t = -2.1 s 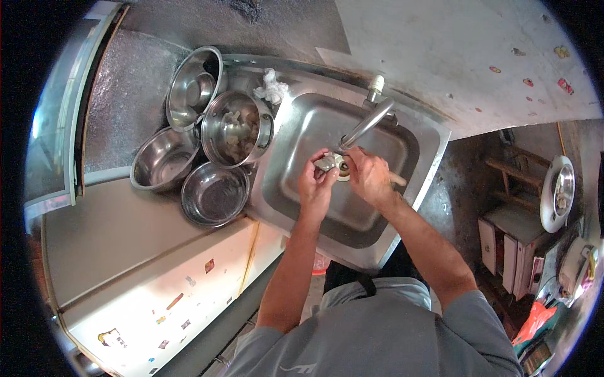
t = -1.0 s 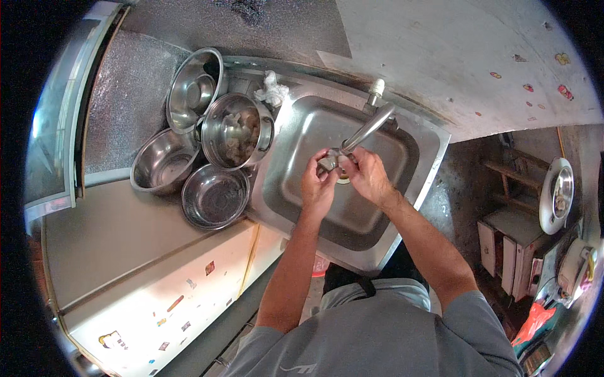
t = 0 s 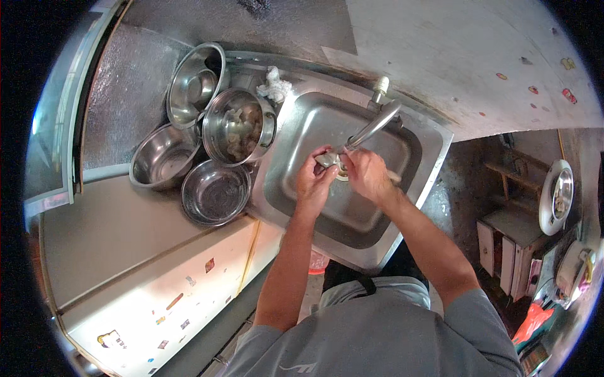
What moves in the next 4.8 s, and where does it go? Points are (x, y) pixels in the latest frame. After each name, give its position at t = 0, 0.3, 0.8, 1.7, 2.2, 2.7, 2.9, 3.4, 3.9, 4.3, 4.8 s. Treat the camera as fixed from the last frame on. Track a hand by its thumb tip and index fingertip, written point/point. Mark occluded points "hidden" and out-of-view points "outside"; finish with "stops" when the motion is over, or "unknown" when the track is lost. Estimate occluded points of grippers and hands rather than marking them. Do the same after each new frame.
small knife with wooden handle: (393, 176) (397, 177) (394, 179) (397, 181) (402, 170) (406, 174) (404, 174) (401, 176) (398, 178) (401, 170) (405, 169)

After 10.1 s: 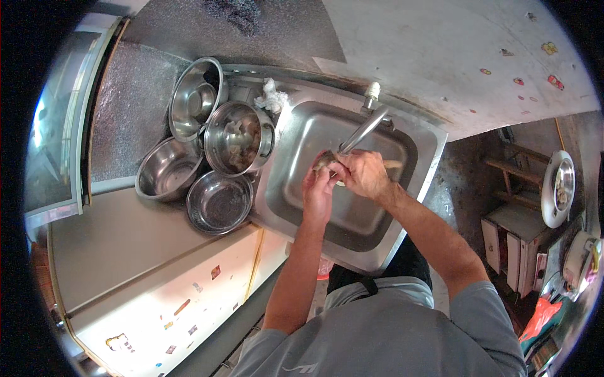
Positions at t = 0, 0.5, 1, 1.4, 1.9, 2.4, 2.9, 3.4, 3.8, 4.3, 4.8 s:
small knife with wooden handle: (392, 164) (393, 174) (393, 169) (392, 166) (393, 170) (389, 173) (392, 166) (392, 167) (393, 171) (393, 174) (396, 177)

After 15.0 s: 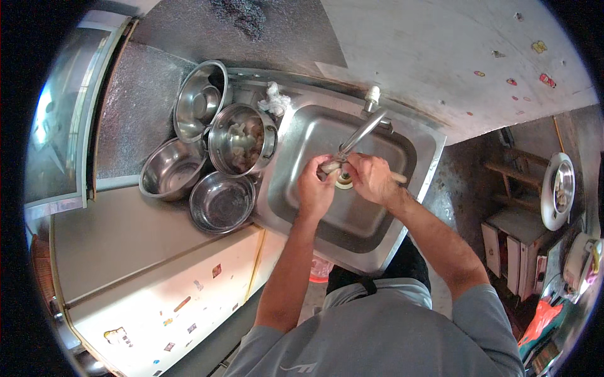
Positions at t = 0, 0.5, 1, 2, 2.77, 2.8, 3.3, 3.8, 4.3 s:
small knife with wooden handle: (397, 177) (384, 190) (372, 202) (390, 187) (395, 183) stops
left hand: (337, 172)/(329, 158) (323, 167)/(327, 158) (330, 172)/(323, 155) (331, 171)/(325, 155) (334, 174)/(329, 159) stops

